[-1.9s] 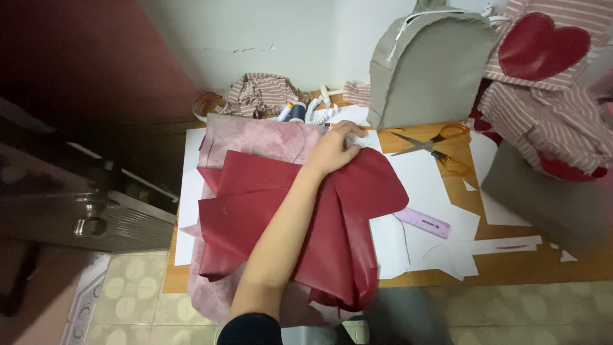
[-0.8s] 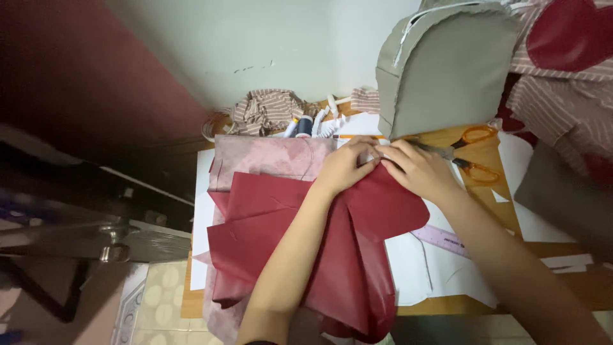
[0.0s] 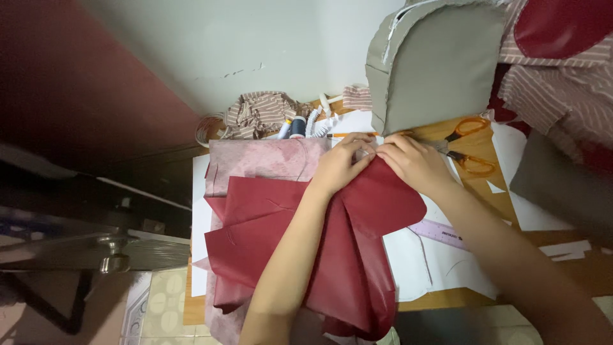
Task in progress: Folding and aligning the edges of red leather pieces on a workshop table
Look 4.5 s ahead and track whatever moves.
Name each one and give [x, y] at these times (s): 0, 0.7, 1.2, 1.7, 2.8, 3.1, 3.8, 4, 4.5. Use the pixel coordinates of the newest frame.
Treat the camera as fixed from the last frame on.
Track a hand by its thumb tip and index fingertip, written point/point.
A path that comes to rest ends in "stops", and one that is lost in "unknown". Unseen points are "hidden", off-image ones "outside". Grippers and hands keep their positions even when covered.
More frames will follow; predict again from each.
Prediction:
rounded red leather piece with stitched edge: [382, 197] [383, 198] [383, 199] [383, 197] [375, 190] [377, 193] [385, 200] [385, 202] [374, 184]
left hand: [372, 160]/[372, 155] [373, 163]/[375, 156] [371, 162]/[371, 157] [371, 161]/[372, 157] [369, 154]/[374, 151] [375, 156]/[378, 154] [385, 162]/[384, 154] [384, 158]/[385, 155] [365, 147]/[362, 147]
right hand: [382, 155]/[383, 151] [386, 153]/[384, 146] [382, 158]/[381, 150] [382, 156]/[383, 153] [392, 139]/[389, 138] [392, 135]/[390, 135] [401, 130]/[397, 128] [401, 130]/[397, 129] [414, 120]/[411, 119]

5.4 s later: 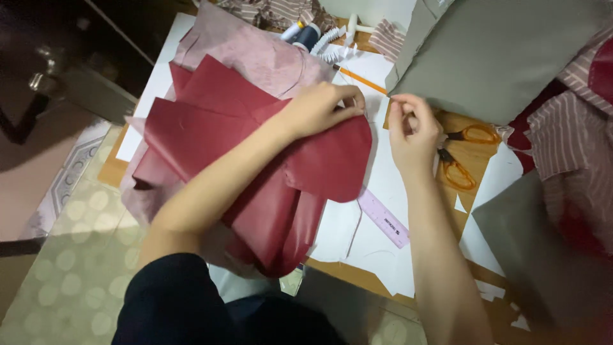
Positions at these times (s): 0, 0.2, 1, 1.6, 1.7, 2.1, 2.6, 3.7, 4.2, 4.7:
left hand: [362, 113]/[358, 108] [362, 120]/[358, 117] [360, 124]/[355, 121] [362, 124]/[358, 120] [362, 124]/[358, 121] [360, 111]/[359, 116] [356, 110]/[360, 107] [361, 123]/[359, 118] stops
right hand: [398, 106]/[395, 101] [383, 112]/[380, 107] [367, 122]/[369, 120] [373, 118]/[375, 116] [374, 118]/[376, 116] [362, 125]/[370, 110] [363, 126]/[367, 121] [371, 119]/[372, 117] [374, 117]/[374, 114] [368, 120]/[369, 114]

